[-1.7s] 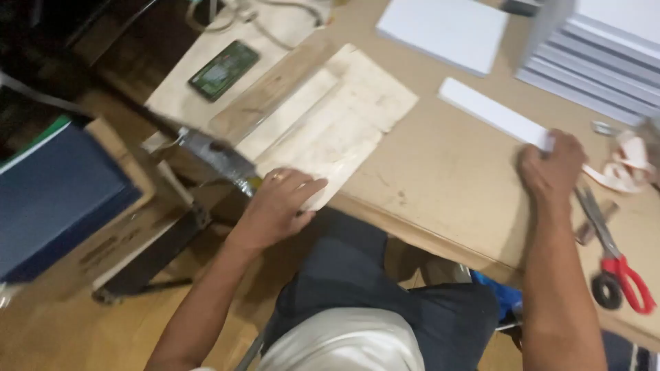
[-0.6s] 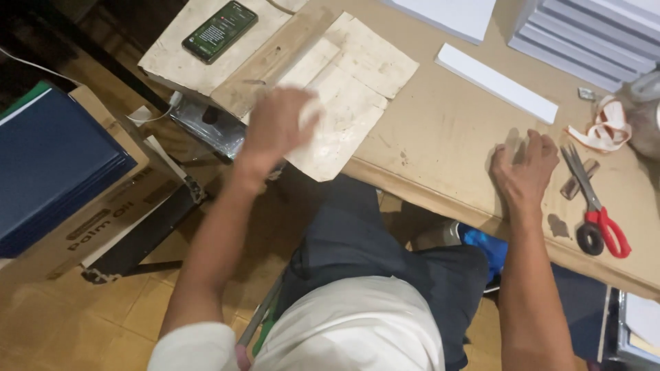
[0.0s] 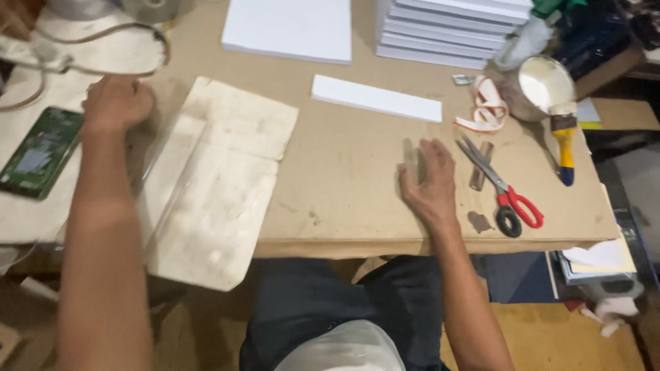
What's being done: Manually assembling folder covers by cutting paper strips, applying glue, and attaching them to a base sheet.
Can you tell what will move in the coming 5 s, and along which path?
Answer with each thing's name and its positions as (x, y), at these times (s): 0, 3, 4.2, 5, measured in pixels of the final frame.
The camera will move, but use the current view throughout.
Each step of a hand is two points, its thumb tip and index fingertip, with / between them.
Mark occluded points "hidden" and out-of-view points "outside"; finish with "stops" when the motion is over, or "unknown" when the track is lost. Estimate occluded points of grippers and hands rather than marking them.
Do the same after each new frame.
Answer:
red and black scissors: (503, 192) (517, 170) hidden (519, 192)
white paper block marked 10: (289, 23) (289, 23) (392, 180) (382, 181)
left hand: (139, 89)/(140, 90) (447, 97)/(451, 72) (328, 235)/(332, 237) (331, 241)/(336, 235)
right hand: (403, 168)/(421, 141) (510, 169)/(515, 164) (437, 239)/(453, 222) (437, 240)/(455, 220)

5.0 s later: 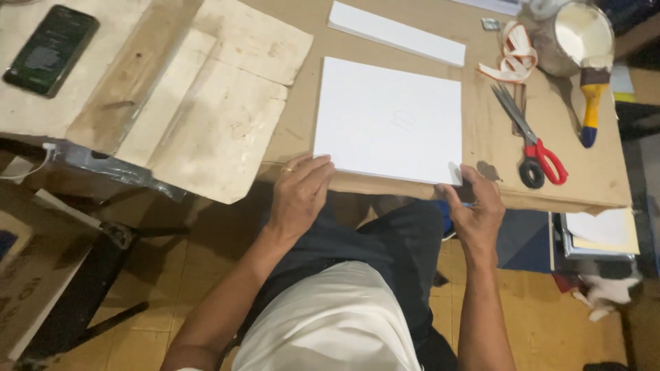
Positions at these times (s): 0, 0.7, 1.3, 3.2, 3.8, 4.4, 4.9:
left hand: (331, 173)/(336, 167) (50, 100)/(17, 84) (64, 93)/(2, 51) (255, 146)/(243, 106) (351, 241)/(320, 233) unknown
right hand: (439, 186)/(461, 166) (461, 185)/(475, 172) (466, 186)/(479, 170) (454, 189)/(471, 168) (484, 209)/(479, 188) unknown

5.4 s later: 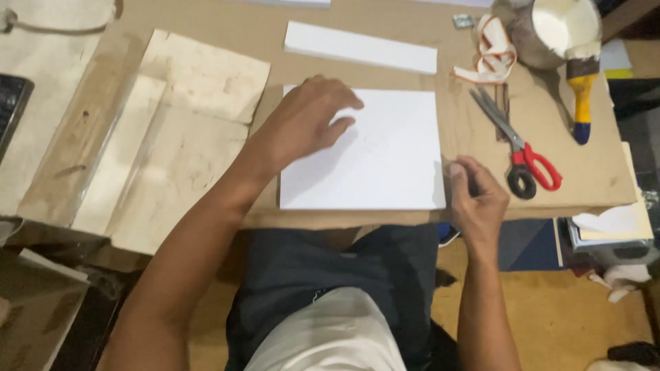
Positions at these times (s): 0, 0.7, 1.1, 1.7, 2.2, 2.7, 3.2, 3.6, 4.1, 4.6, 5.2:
single white paper strip: hidden (369, 46) (376, 49) (368, 49) (401, 5) (511, 139) (416, 190) (390, 185) (382, 185) (377, 182) (370, 183)
left hand: (348, 121)/(357, 108) (355, 61)/(354, 49) (364, 68)/(362, 49) (361, 43)/(358, 52) (414, 49)/(414, 46) (411, 73)/(414, 65) (325, 185)/(317, 163) (288, 187)/(276, 165) (287, 185)/(279, 166) (285, 189)/(290, 176) (292, 186)/(288, 175)
right hand: (459, 168)/(459, 158) (461, 165)/(457, 160) (458, 152)/(454, 146) (452, 140)/(449, 132) (437, 44)/(433, 29) (548, 84)/(550, 89) (450, 186)/(460, 190) (419, 177)/(434, 189) (405, 180)/(422, 183) (450, 175)/(462, 165) (403, 211)/(404, 203)

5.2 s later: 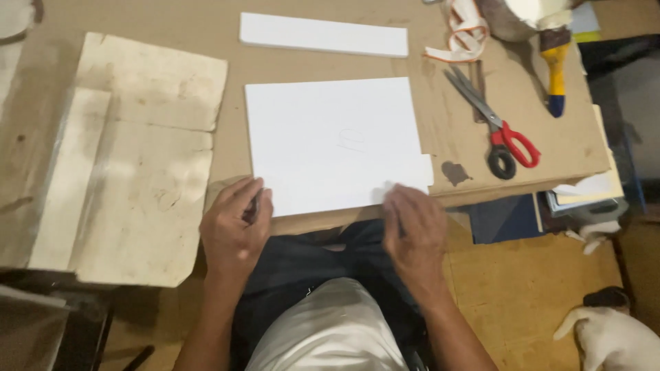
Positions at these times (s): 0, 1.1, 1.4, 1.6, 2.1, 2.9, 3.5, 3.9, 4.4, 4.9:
red and black scissors: (497, 126) (497, 126) (497, 126) (497, 126) (497, 126) (497, 126) (497, 126) (503, 166) (462, 275) (450, 265)
single white paper strip: (349, 181) (345, 179) (345, 177) (344, 179) (341, 176) (322, 180) (327, 179) (332, 185) (378, 196) (381, 207)
left hand: (267, 194)/(261, 182) (272, 200)/(269, 193) (273, 198)/(262, 187) (273, 199)/(261, 185) (274, 199)/(264, 186) (382, 188)/(387, 169) (396, 184)/(390, 162) (399, 180)/(401, 152) (438, 192)/(439, 194) (442, 203)/(440, 210)
right hand: (384, 206)/(384, 199) (428, 170)/(440, 153) (432, 164)/(441, 150) (435, 164)/(442, 150) (343, 193)/(347, 176) (403, 167)/(409, 158) (487, 172)/(484, 181) (494, 204)/(516, 185) (462, 323)/(436, 297) (446, 306)/(430, 293)

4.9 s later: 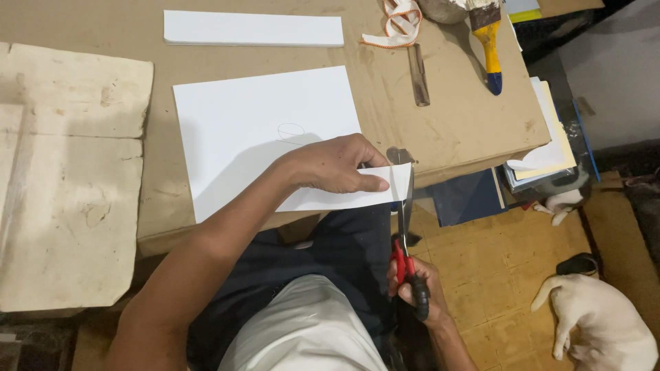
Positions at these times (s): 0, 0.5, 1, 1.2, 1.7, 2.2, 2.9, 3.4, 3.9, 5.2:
red and black scissors: (403, 247) (404, 243) (404, 243) (401, 243) (451, 125) (423, 108) hidden hidden hidden hidden
single white paper strip: (328, 197) (328, 200) (330, 201) (330, 202) (304, 214) (330, 238) (89, 161) (18, 180) (23, 182) (12, 185)
left hand: (385, 187)/(386, 194) (391, 190)/(386, 199) (392, 192)/(392, 200) (391, 193)/(391, 201) (354, 192)/(339, 192) (348, 213)/(344, 200) (7, 286)/outside outside outside outside
right hand: (402, 288)/(390, 277) (395, 282)/(391, 278) (390, 282)/(391, 280) (387, 281)/(389, 282) (457, 163)/(471, 168) (426, 167)/(422, 143) (98, 89)/(117, 97) outside/(6, 119) outside/(1, 119) outside

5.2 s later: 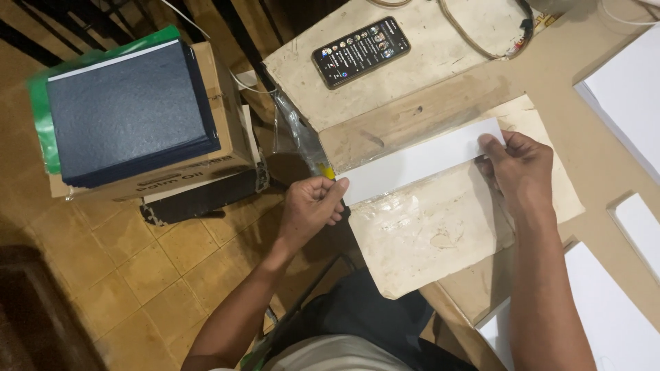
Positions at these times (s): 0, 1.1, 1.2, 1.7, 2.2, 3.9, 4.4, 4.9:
single white paper strip: (421, 161) (418, 159) (418, 158) (411, 160) (410, 156) (404, 169) (419, 189) (437, 200)
stained beige gluing board: (443, 185) (443, 185) (443, 185) (443, 185) (443, 185) (429, 184) (453, 202) (471, 196)
left hand: (346, 183)/(345, 203) (343, 179)/(345, 196) (343, 179)/(345, 196) (340, 172)/(339, 162) (336, 168)/(341, 165) (334, 199)/(321, 169) (348, 206)/(354, 201) (396, 272)/(400, 272)
right hand: (483, 135)/(477, 140) (487, 133)/(496, 124) (491, 132)/(498, 124) (429, 154)/(429, 137) (425, 149)/(430, 135) outside unknown

